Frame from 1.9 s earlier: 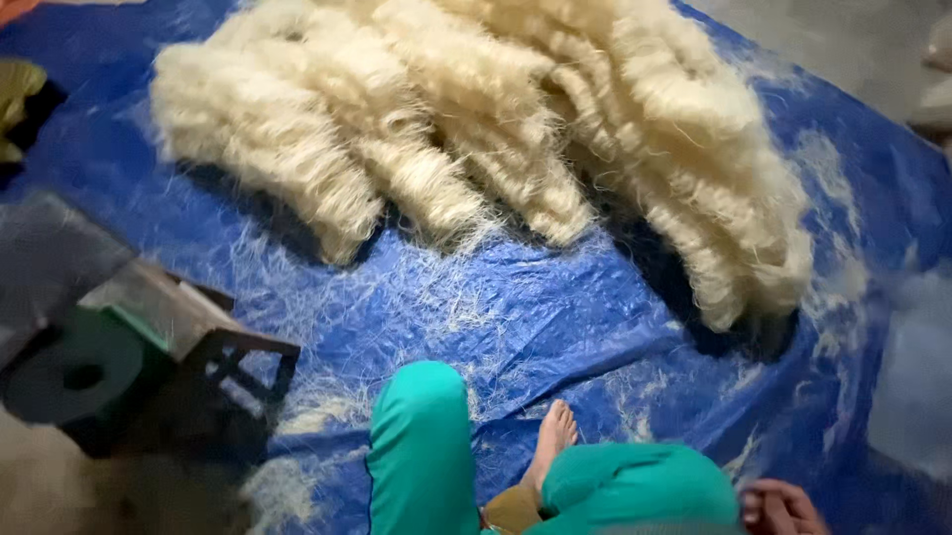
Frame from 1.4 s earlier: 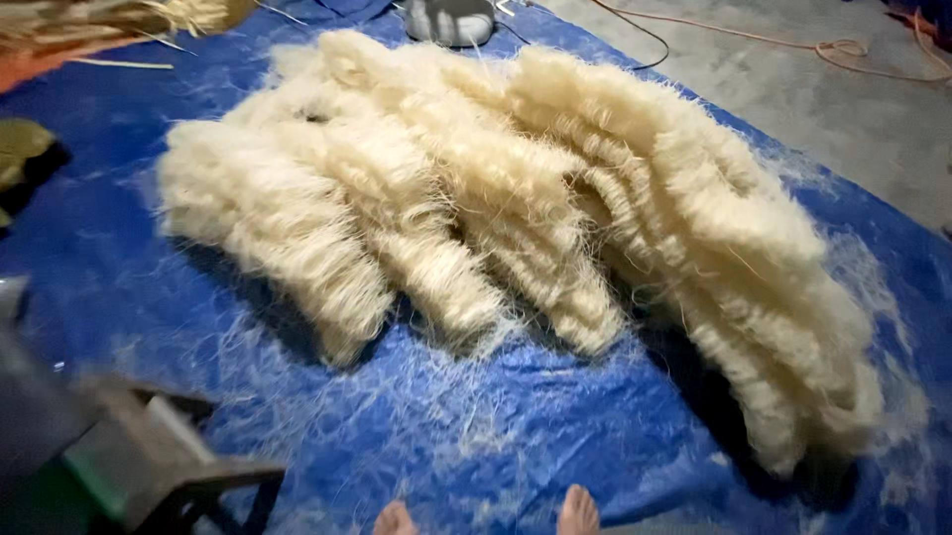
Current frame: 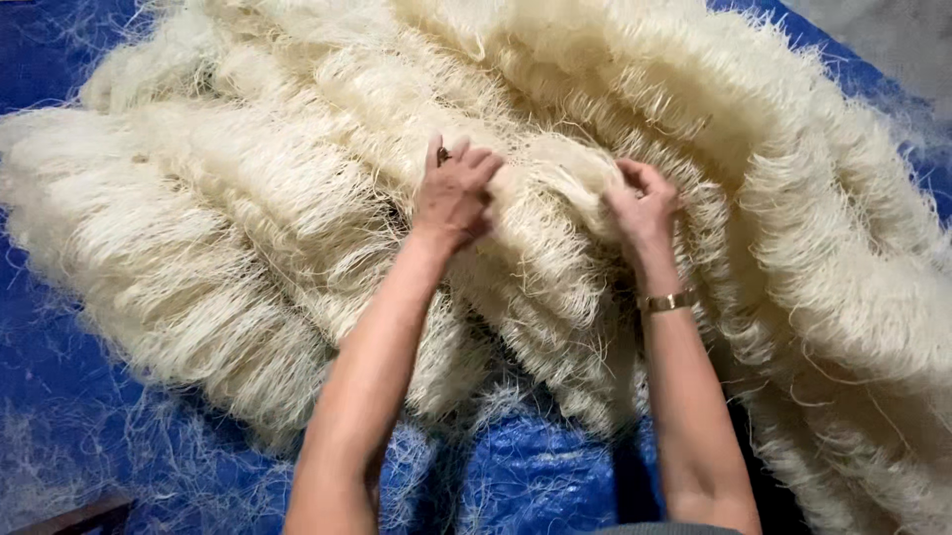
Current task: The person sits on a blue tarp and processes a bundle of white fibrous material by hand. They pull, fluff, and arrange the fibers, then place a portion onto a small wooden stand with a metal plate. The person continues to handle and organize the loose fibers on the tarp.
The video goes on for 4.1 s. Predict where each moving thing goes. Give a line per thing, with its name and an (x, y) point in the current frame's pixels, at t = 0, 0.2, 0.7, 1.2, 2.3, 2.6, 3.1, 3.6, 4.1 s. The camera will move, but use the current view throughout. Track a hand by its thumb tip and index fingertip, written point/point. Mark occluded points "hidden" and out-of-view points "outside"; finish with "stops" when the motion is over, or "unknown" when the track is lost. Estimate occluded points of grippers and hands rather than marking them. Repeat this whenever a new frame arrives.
bunch of straight white fibers: (577, 171) (582, 168) (836, 317) (708, 446) hidden hidden hidden outside outside
left hand: (497, 191)/(510, 172) (543, 209)/(540, 150) (537, 203)/(518, 132) outside outside outside unknown
right hand: (602, 203)/(610, 172) (613, 201)/(618, 161) (930, 401)/(949, 334) outside unknown

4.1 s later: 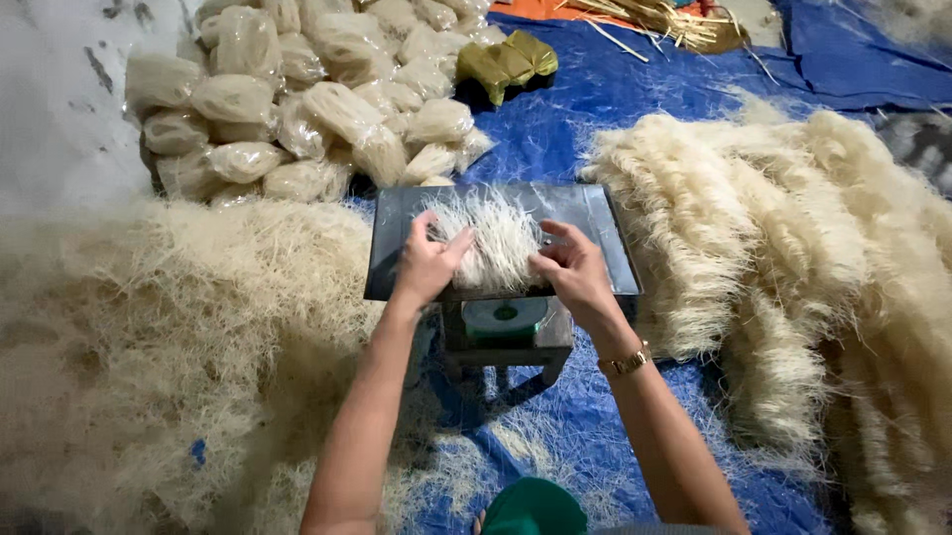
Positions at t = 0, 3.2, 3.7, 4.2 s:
bunch of straight white fibers: (488, 242) (514, 237) stops
clump of tangled white fibers: hidden hidden (320, 306) (206, 446)
left hand: (478, 249)/(436, 223) (393, 322)/(371, 293) (337, 331)/(342, 314) (135, 509)/(149, 452)
right hand: (530, 264)/(543, 226) outside/(443, 533) outside (506, 496)/(484, 424)

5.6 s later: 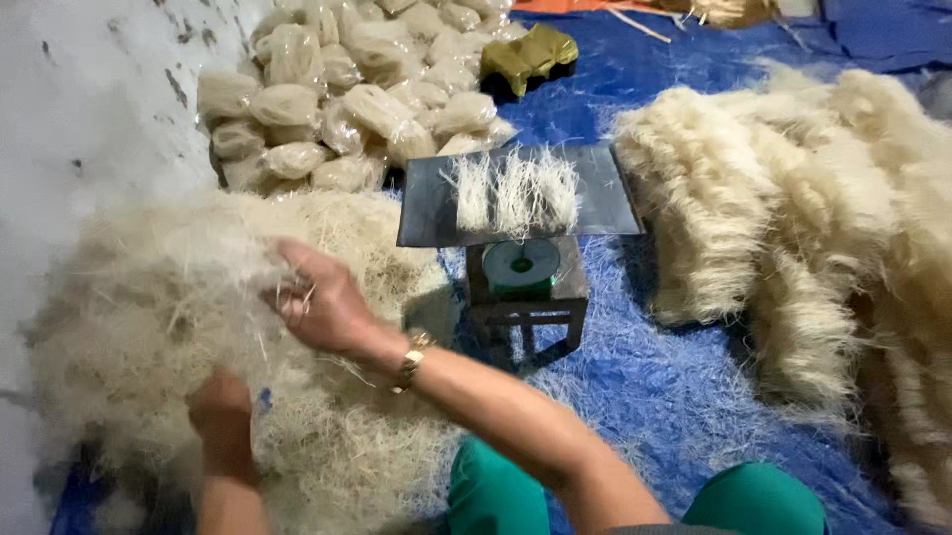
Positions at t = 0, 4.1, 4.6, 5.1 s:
clump of tangled white fibers: (223, 260) (511, 192) (511, 192) hidden
clump of tangled white fibers: hidden hidden (476, 97) (521, 164)
left hand: (247, 381)/(236, 380) (137, 400)/(126, 398) (457, 137)/(487, 115) (476, 179)/(524, 121)

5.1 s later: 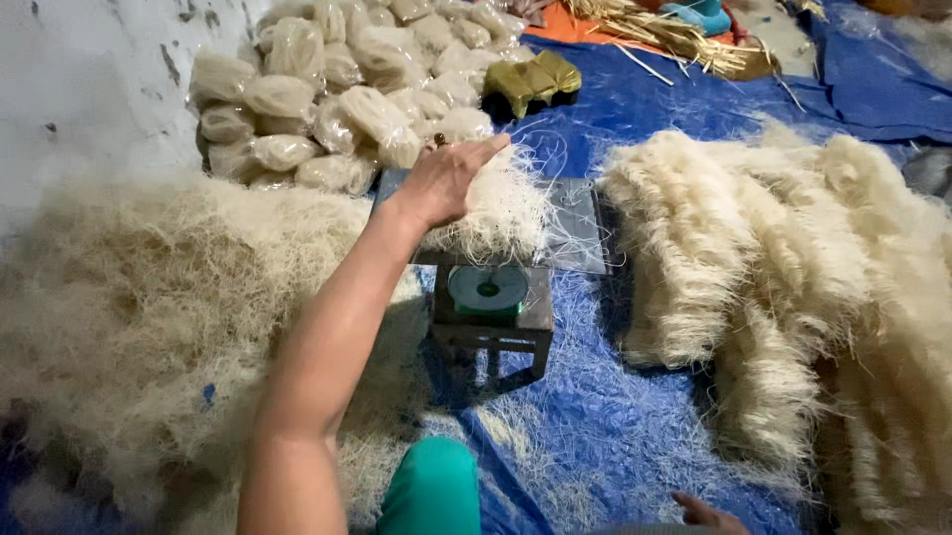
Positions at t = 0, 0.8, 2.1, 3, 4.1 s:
bunch of straight white fibers: hidden hidden hidden outside (927, 284)
left hand: (451, 194)/(507, 142) (470, 246)/(503, 173) (539, 437)/(544, 435) (770, 424)/(772, 426) (914, 298)/(923, 293)
right hand: (667, 530)/(672, 500) (675, 527)/(674, 500) outside outside/(912, 305) (925, 315)/(915, 303)

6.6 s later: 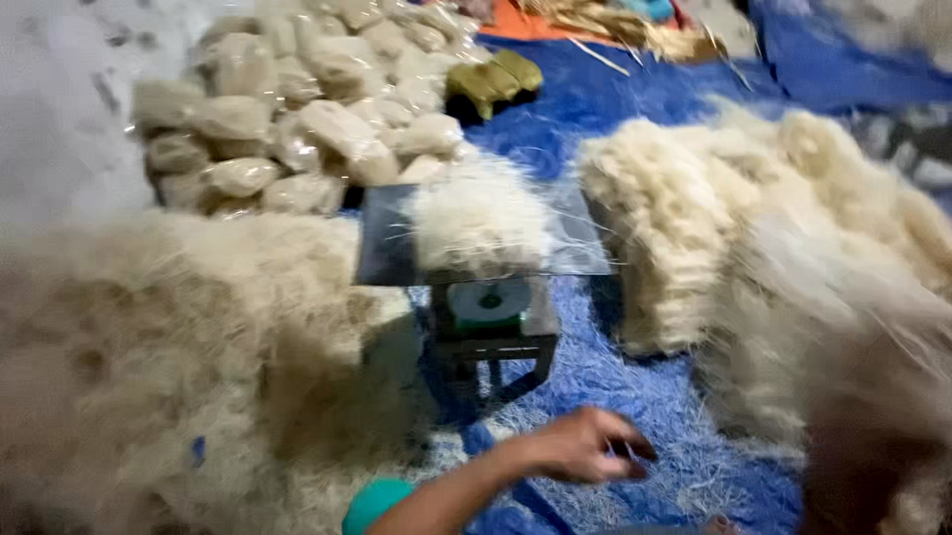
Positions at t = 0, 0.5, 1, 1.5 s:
bunch of straight white fibers: (811, 290) (556, 136) (496, 232) (330, 296)
left hand: (642, 475)/(651, 462) (511, 159)/(527, 193) (488, 198)/(435, 202) (338, 315)/(233, 281)
right hand: (950, 370)/(942, 359) (540, 162)/(618, 153) (533, 248)/(541, 215) (404, 292)/(407, 246)

